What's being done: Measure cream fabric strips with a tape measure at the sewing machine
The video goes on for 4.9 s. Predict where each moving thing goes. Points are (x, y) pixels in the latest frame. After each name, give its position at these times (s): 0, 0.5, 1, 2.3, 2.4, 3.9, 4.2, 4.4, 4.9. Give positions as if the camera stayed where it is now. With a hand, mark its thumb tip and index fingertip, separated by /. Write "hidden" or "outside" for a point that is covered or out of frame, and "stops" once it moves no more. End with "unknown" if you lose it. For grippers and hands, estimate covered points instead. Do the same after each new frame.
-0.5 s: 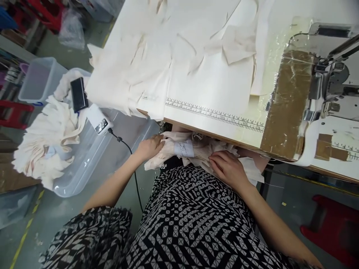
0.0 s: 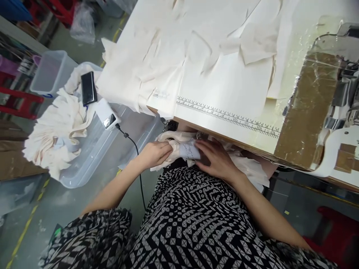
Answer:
bundle of cream fabric strips: (188, 151) (184, 155) (186, 155) (180, 145) (183, 144) (177, 140) (177, 139) (177, 140) (183, 139)
long cream fabric strip: hidden hidden hidden hidden hidden (167, 142) (162, 149) (157, 155) (180, 149)
left hand: (170, 150)/(169, 152) (154, 147)/(144, 155) (159, 141)/(158, 129) (182, 140)/(183, 134) (181, 142)/(180, 134) (157, 145)/(156, 146) unknown
right hand: (200, 160)/(196, 145) (200, 163)/(193, 150) (200, 162)/(193, 151) (191, 147)/(188, 142) (191, 146)/(188, 143) (187, 144)/(183, 135) (190, 143)/(185, 136) (190, 145)/(186, 138) (209, 153)/(202, 149)

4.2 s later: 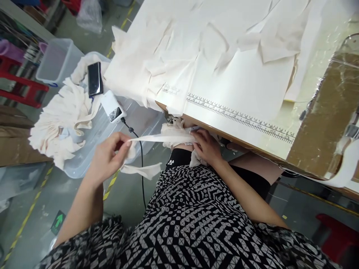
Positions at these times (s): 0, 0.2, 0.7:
long cream fabric strip: (167, 146) (162, 151) (185, 147)
right hand: (195, 142)/(190, 134) (195, 144)/(191, 136) (214, 153)/(208, 149)

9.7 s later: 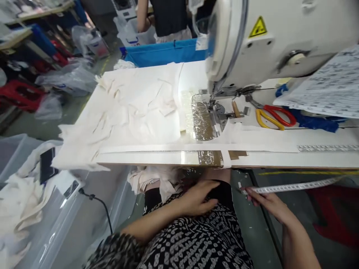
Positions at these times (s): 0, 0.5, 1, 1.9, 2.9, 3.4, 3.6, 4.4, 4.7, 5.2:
white tape measure: (289, 188) (246, 196) (226, 176) (176, 161) (131, 146) (129, 145) (129, 145) (130, 145) (131, 145) (136, 144)
left hand: (219, 202)/(223, 186) (200, 212)/(200, 209) (189, 210)/(187, 210) (143, 155)/(146, 158) (101, 146)/(103, 147) (103, 148)/(106, 149) (103, 148)/(105, 149) (104, 147)/(105, 149) (104, 148)/(106, 149) (133, 146)/(134, 145)

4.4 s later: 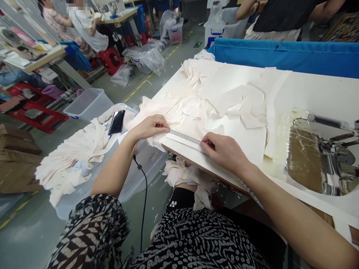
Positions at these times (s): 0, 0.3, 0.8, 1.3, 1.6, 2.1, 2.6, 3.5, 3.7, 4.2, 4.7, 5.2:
white tape measure: (194, 140) (194, 140) (201, 142) (206, 145) (217, 150) (217, 150) (230, 155) (254, 165) (253, 164) (275, 174) (291, 185) (298, 184)
left hand: (170, 130)/(168, 132) (170, 131)/(168, 132) (199, 143)/(199, 142) (197, 141)/(196, 142) (198, 141)/(195, 142) (198, 141)/(196, 140) (231, 153)/(226, 154) (232, 153)/(226, 156) (229, 153)/(225, 154) (274, 174)/(268, 172) (275, 174)/(264, 173) (274, 172)/(263, 173)
right hand: (204, 143)/(204, 146) (204, 143)/(204, 147) (202, 142)/(204, 146) (212, 147)/(211, 149) (237, 157)/(238, 161) (236, 156)/(235, 161) (234, 154)/(234, 157) (287, 178)/(284, 184) (285, 177)/(282, 184) (279, 175)/(277, 179) (316, 205)/(306, 203) (341, 204)/(335, 207)

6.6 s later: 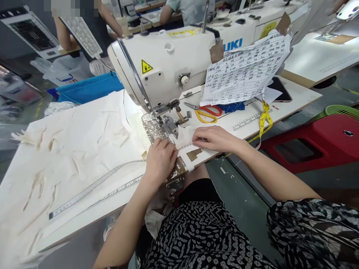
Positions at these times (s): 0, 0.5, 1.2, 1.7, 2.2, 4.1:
white tape measure: (182, 147) (188, 144) (189, 144) (191, 143) (193, 143) (203, 178)
left hand: (176, 149)/(173, 153) (175, 149)/(173, 153) (176, 149)/(173, 154) (177, 149)/(172, 154) (177, 149)/(172, 154) (169, 213)/(168, 218)
right hand: (195, 142)/(196, 145) (212, 137)/(212, 138) (230, 132)/(229, 132) (236, 132)/(234, 132) (236, 131)/(236, 131) (186, 201)/(167, 181)

